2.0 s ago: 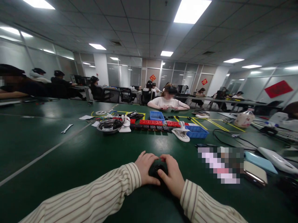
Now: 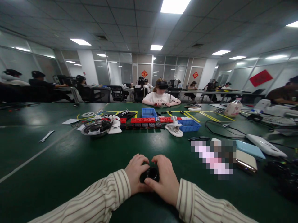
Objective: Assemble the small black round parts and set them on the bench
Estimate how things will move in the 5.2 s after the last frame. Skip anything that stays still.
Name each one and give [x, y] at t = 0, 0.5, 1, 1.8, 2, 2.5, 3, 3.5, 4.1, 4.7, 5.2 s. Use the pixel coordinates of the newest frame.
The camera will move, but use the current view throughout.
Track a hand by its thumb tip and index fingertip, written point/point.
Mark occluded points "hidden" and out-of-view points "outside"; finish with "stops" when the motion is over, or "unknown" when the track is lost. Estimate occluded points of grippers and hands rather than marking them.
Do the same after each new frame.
small rounded black device (computer mouse): [149, 175] [145, 177] [149, 177] [150, 175] [149, 177] [150, 181] [150, 180] [151, 184] [144, 179] [150, 178] [145, 181]
left hand: [152, 189]/[150, 171] [150, 192]/[152, 172] [152, 190]/[152, 173] [154, 194]/[150, 168] [152, 191]/[153, 174] [152, 197]/[155, 167] [153, 193]/[155, 177] [154, 200]/[157, 168] [149, 195]/[151, 179] [155, 197]/[153, 174] [152, 196]/[154, 175]
right hand: [145, 177]/[151, 165] [154, 190]/[146, 193] [146, 178]/[149, 172] [145, 175]/[150, 169] [150, 176]/[146, 173] [156, 178]/[147, 169] [147, 181]/[145, 178] [148, 190]/[143, 178] [152, 195]/[146, 198] [143, 180]/[149, 174] [153, 190]/[145, 194]

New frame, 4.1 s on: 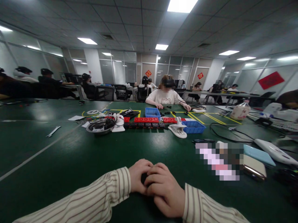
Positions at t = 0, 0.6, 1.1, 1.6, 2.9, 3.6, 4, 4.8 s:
left hand: [151, 196]/[154, 180] [157, 198]/[156, 175] [154, 197]/[157, 176] [156, 195]/[153, 174] [153, 195]/[157, 172] [151, 192]/[154, 176] [156, 196]/[154, 168] [154, 193]/[157, 171]
right hand: [155, 196]/[149, 199] [147, 181]/[152, 174] [156, 192]/[148, 194] [147, 182]/[151, 174] [158, 194]/[150, 194] [153, 183]/[146, 178] [150, 183]/[146, 170] [156, 186]/[146, 185]

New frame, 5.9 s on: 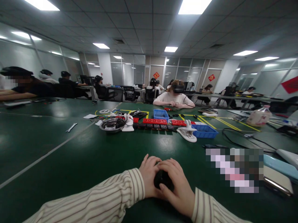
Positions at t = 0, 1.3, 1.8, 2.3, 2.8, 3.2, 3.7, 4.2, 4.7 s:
left hand: [167, 197]/[166, 167] [165, 193]/[164, 172] [166, 197]/[167, 169] [165, 195]/[164, 176] [165, 196]/[167, 170] [167, 196]/[164, 172] [163, 197]/[166, 173] [167, 199]/[165, 173] [164, 196]/[167, 170]
right hand: [161, 184]/[158, 172] [160, 179]/[161, 173] [163, 186]/[156, 176] [160, 178]/[159, 176] [162, 187]/[154, 178] [159, 179]/[160, 173] [166, 190]/[155, 189] [158, 180]/[160, 174] [163, 187]/[156, 177]

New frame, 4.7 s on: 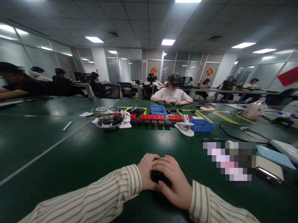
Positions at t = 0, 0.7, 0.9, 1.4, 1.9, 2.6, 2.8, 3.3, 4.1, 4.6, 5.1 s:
left hand: [162, 190]/[165, 165] [164, 191]/[163, 171] [166, 193]/[164, 164] [162, 190]/[162, 173] [164, 194]/[164, 165] [161, 192]/[165, 167] [164, 193]/[164, 162] [164, 189]/[163, 170] [165, 193]/[164, 168] [162, 189]/[165, 169] [163, 190]/[161, 170]
right hand: [160, 182]/[153, 172] [163, 180]/[155, 177] [160, 176]/[158, 165] [159, 175]/[157, 176] [159, 176]/[159, 162] [163, 180]/[154, 180] [158, 184]/[155, 166] [156, 174]/[158, 170] [155, 177]/[160, 168] [163, 183]/[154, 175] [159, 176]/[160, 171]

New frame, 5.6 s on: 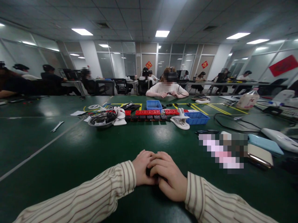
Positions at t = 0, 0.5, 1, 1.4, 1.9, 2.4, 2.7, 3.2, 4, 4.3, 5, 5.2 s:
left hand: [158, 183]/[160, 164] [159, 181]/[157, 165] [160, 185]/[160, 156] [159, 184]/[157, 165] [159, 187]/[161, 160] [156, 182]/[158, 165] [156, 182]/[159, 166] [159, 183]/[156, 164] [160, 186]/[158, 158] [157, 184]/[157, 165] [161, 187]/[158, 161] [158, 184]/[157, 165]
right hand: [160, 178]/[153, 180] [153, 169]/[154, 166] [155, 171]/[152, 161] [153, 170]/[152, 165] [153, 172]/[150, 163] [153, 170]/[151, 165] [156, 177]/[146, 175] [149, 172]/[154, 164] [149, 174]/[152, 162] [151, 171]/[155, 166] [152, 169]/[155, 161] [152, 169]/[154, 165]

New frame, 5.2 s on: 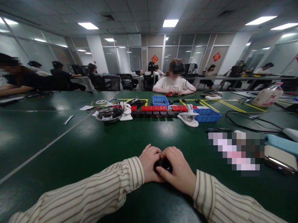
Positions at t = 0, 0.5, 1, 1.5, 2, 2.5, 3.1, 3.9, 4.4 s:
left hand: [165, 181]/[164, 162] [163, 182]/[166, 161] [163, 177]/[164, 159] [163, 182]/[164, 154] [161, 176]/[161, 159] [161, 177]/[164, 154] [163, 179]/[162, 159] stops
right hand: [159, 166]/[161, 162] [164, 173]/[156, 166] [157, 167]/[159, 161] [159, 172]/[155, 156] [155, 169]/[160, 158] [162, 170]/[154, 156] [161, 163]/[157, 159] [164, 171]/[156, 164] [158, 166]/[160, 158]

